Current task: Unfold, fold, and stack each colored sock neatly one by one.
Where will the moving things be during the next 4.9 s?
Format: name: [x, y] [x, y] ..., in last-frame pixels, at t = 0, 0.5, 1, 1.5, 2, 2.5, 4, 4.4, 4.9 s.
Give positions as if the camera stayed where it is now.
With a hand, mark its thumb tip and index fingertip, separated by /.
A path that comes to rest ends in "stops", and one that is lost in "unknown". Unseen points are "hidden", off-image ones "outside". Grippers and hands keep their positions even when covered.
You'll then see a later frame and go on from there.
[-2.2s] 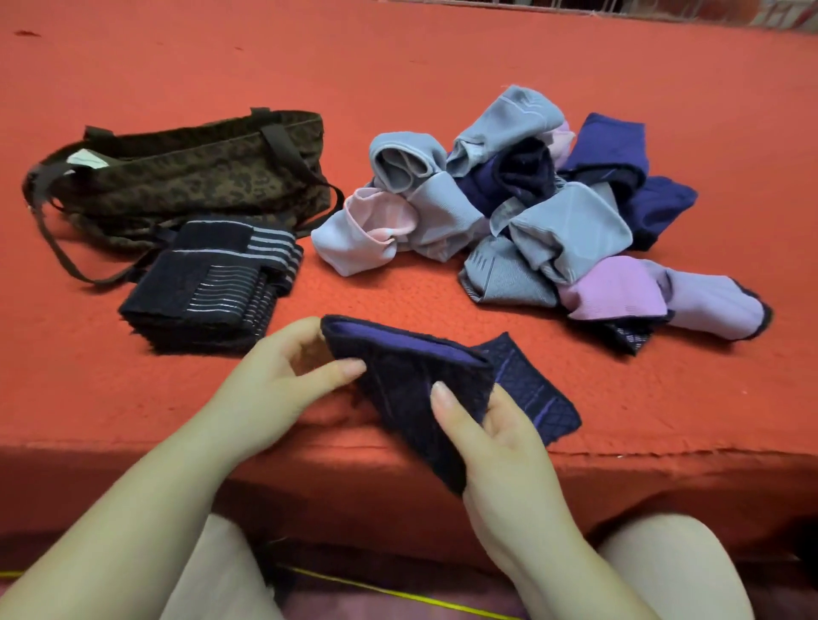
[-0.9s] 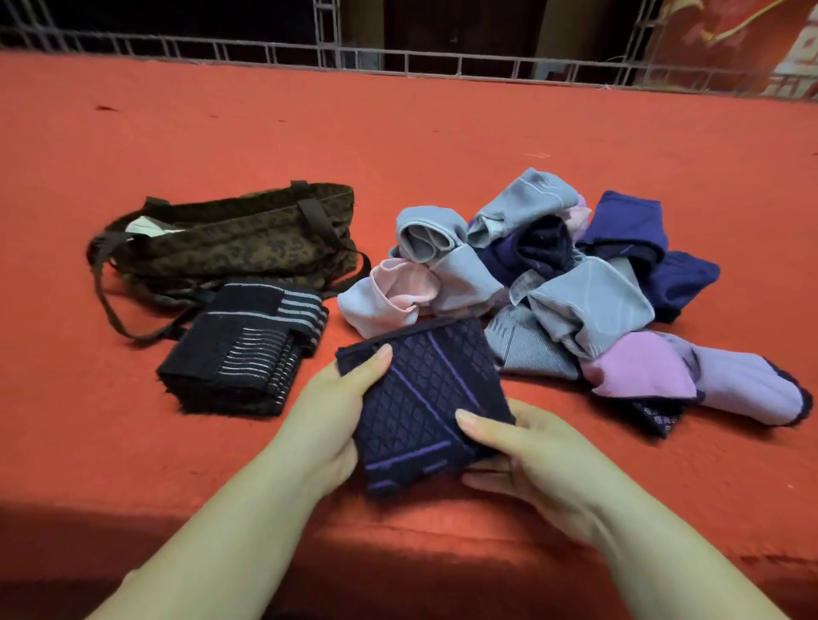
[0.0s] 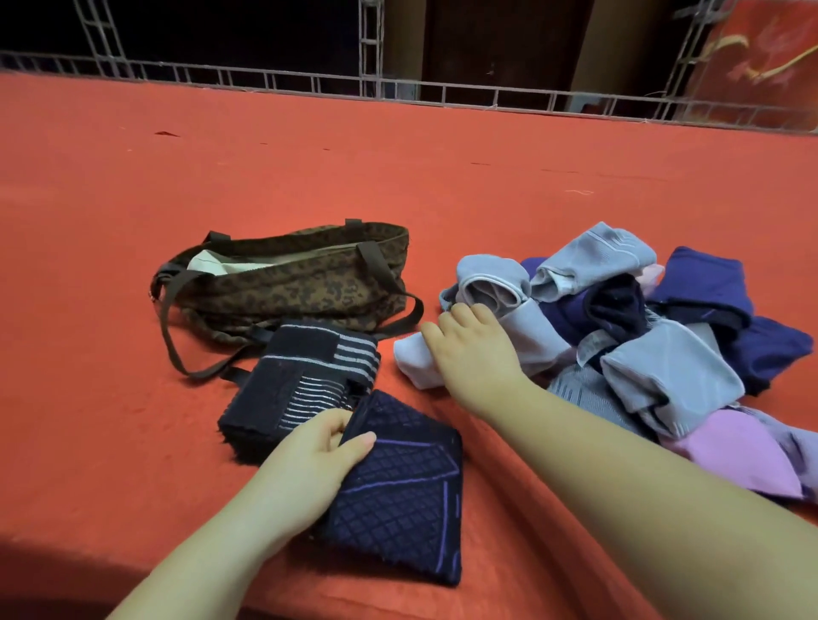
navy sock with purple pattern: [396, 486] [437, 464] [476, 461] [461, 453] [443, 454] [415, 472] [464, 539] stops
pale pink patterned sock: [419, 358] [554, 428] [570, 467] [572, 476] [611, 472] [611, 472] [579, 555] outside [563, 566]
left hand: [381, 435]/[383, 440] [405, 407]/[420, 416] [485, 469]/[464, 397] [482, 455]/[448, 399] [387, 452]/[389, 415] [360, 498]/[368, 459] [520, 520]/[524, 501] [650, 606]/[604, 582] [422, 474]/[467, 502]
right hand: [452, 350]/[453, 359] [566, 392]/[575, 391] [583, 431]/[592, 423] [588, 439]/[594, 430] [450, 491]/[453, 439] [431, 504]/[433, 460] [636, 525]/[637, 536] [661, 580]/[649, 581] [742, 542]/[708, 553]

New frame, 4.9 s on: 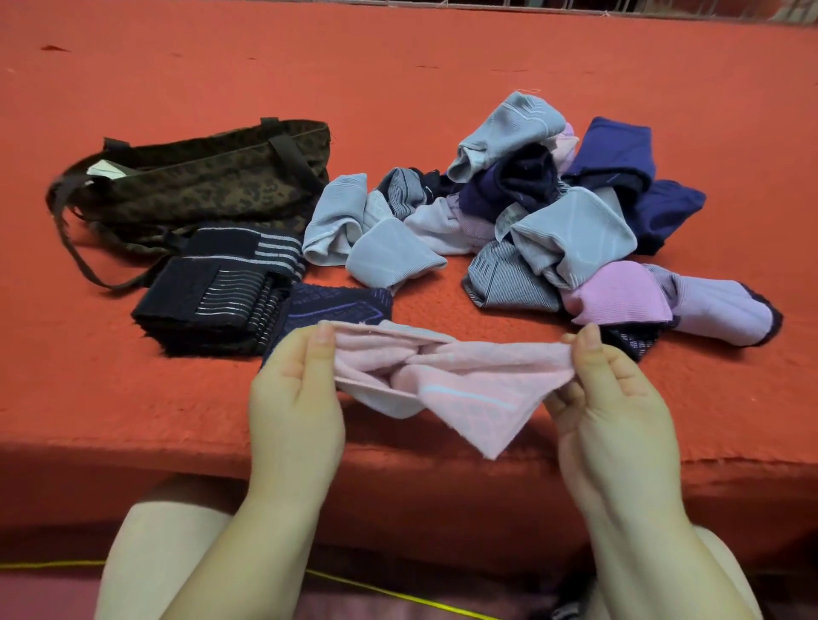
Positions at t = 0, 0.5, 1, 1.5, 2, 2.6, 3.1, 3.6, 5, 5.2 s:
pale pink patterned sock: [447, 380] [445, 381] [454, 407] [469, 411] [467, 412] [475, 332] [466, 342] [464, 333] [480, 335] [476, 335]
left hand: [319, 320]/[356, 334] [267, 329]/[313, 324] [360, 348]/[372, 345] [371, 348]/[351, 326] [409, 442]/[417, 407] [446, 294]/[424, 255] [434, 333]/[389, 319] [371, 298]/[374, 282] [414, 326]/[403, 313] [413, 381]/[407, 350]
right hand: [585, 333]/[558, 346] [620, 336]/[598, 352] [553, 368]/[543, 379] [560, 351]/[569, 374] [508, 386]/[521, 359] [552, 303]/[542, 312] [545, 311]/[535, 326] [595, 301]/[576, 327] [591, 300]/[589, 309] [585, 301]/[589, 295]

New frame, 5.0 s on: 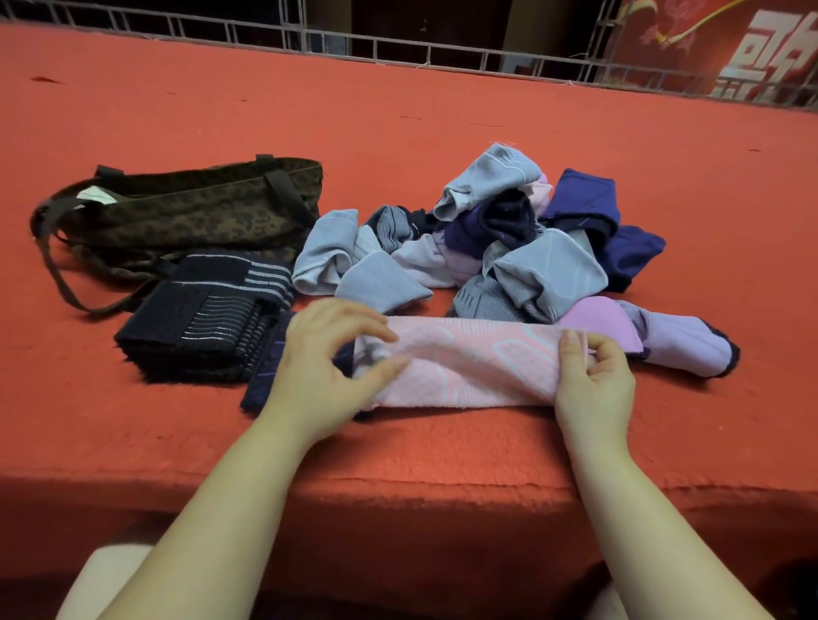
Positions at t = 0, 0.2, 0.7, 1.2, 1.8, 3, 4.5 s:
pale pink patterned sock: [467, 364] [463, 365] [464, 358] [456, 368] [462, 370] [495, 419] [511, 392]
left hand: [405, 353]/[394, 340] [402, 409]/[397, 378] [378, 373]/[381, 377] [362, 357]/[353, 360] [370, 386]/[370, 337] [377, 367]/[377, 314] [514, 440]/[491, 372]
right hand: [570, 332]/[568, 341] [565, 333]/[568, 327] [389, 404]/[399, 380] [416, 374]/[413, 383] [416, 378]/[414, 388] [582, 369]/[588, 359] [506, 406]/[528, 375]

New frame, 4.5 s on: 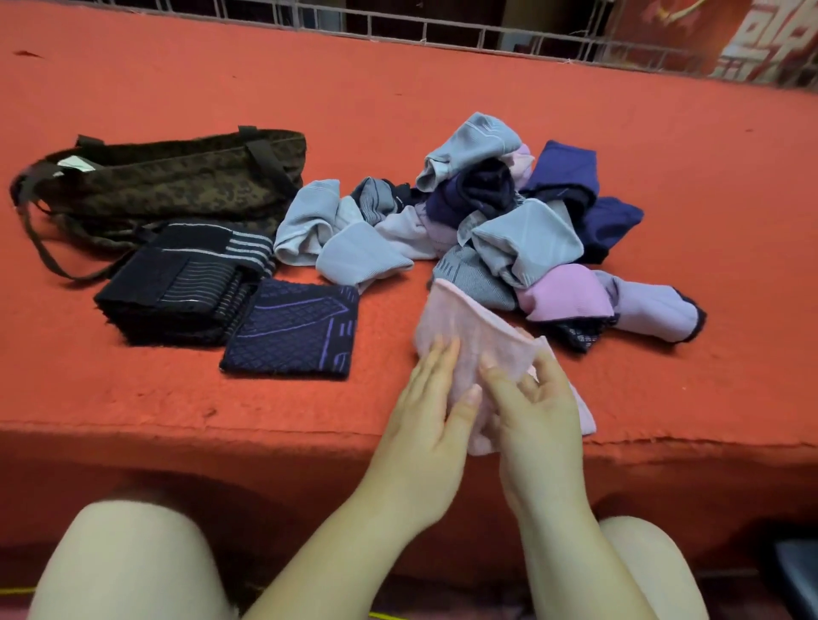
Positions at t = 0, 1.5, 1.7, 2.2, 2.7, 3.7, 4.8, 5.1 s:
pale pink patterned sock: [483, 352] [390, 330] [355, 302] [281, 325] [296, 324] [277, 317] stops
light gray patterned sock: [307, 222] [307, 222] [307, 222] [307, 222] [307, 222] [314, 190] [426, 376] [429, 361]
left hand: [479, 390]/[461, 330] [373, 324]/[392, 300] [322, 295]/[337, 284] [247, 331]/[239, 294] [299, 318]/[298, 279] [302, 204]/[287, 210] [419, 314]/[432, 329] [359, 301]/[397, 311]
right hand: [475, 362]/[499, 335] [421, 321]/[427, 313] [385, 298]/[407, 277] [313, 326]/[344, 277] [311, 317]/[322, 296] [309, 195]/[323, 211] [451, 348]/[451, 342] [473, 326]/[466, 353]

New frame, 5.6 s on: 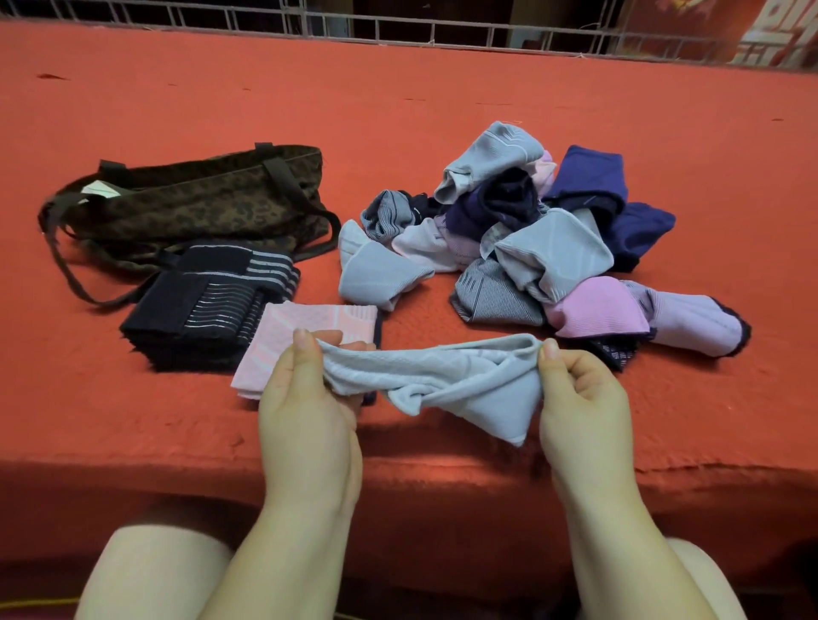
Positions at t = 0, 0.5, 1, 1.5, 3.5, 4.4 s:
light gray patterned sock: [441, 381] [434, 394] [416, 399] [424, 395] [440, 400] [438, 393]
left hand: [300, 326]/[338, 334] [310, 332]/[352, 348] [380, 363]/[375, 337] [400, 394]/[398, 348] [360, 346]/[352, 363] [443, 386]/[440, 373]
right hand: [546, 336]/[529, 363] [540, 350]/[532, 377] [435, 377]/[446, 376] [477, 348]/[484, 339] [586, 343]/[564, 361] [480, 380]/[483, 375]

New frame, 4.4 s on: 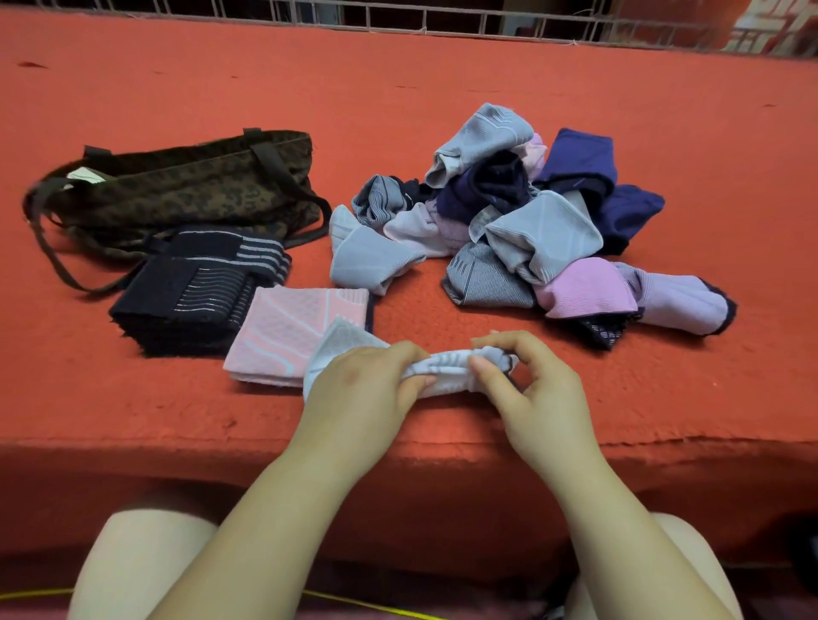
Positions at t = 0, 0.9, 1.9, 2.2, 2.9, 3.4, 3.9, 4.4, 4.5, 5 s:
light gray patterned sock: [428, 371] [432, 394] [449, 400] [456, 413] [435, 455] [434, 473] [473, 445] [474, 390] [461, 390] [436, 381]
left hand: [433, 364]/[431, 352] [416, 344]/[413, 322] [441, 361]/[432, 378] [468, 379]/[463, 372] [483, 394]/[456, 405] [487, 416]/[483, 408] [389, 437]/[365, 415] [410, 461]/[404, 391] [396, 450]/[395, 392] [383, 305]/[398, 320]
right hand: [469, 358]/[472, 353] [501, 334]/[506, 322] [541, 399]/[535, 387] [545, 365]/[537, 346] [497, 372]/[510, 364] [511, 396]/[505, 384] [598, 358]/[600, 366] [549, 349]/[551, 325] [499, 394]/[503, 362] [458, 377]/[501, 388]

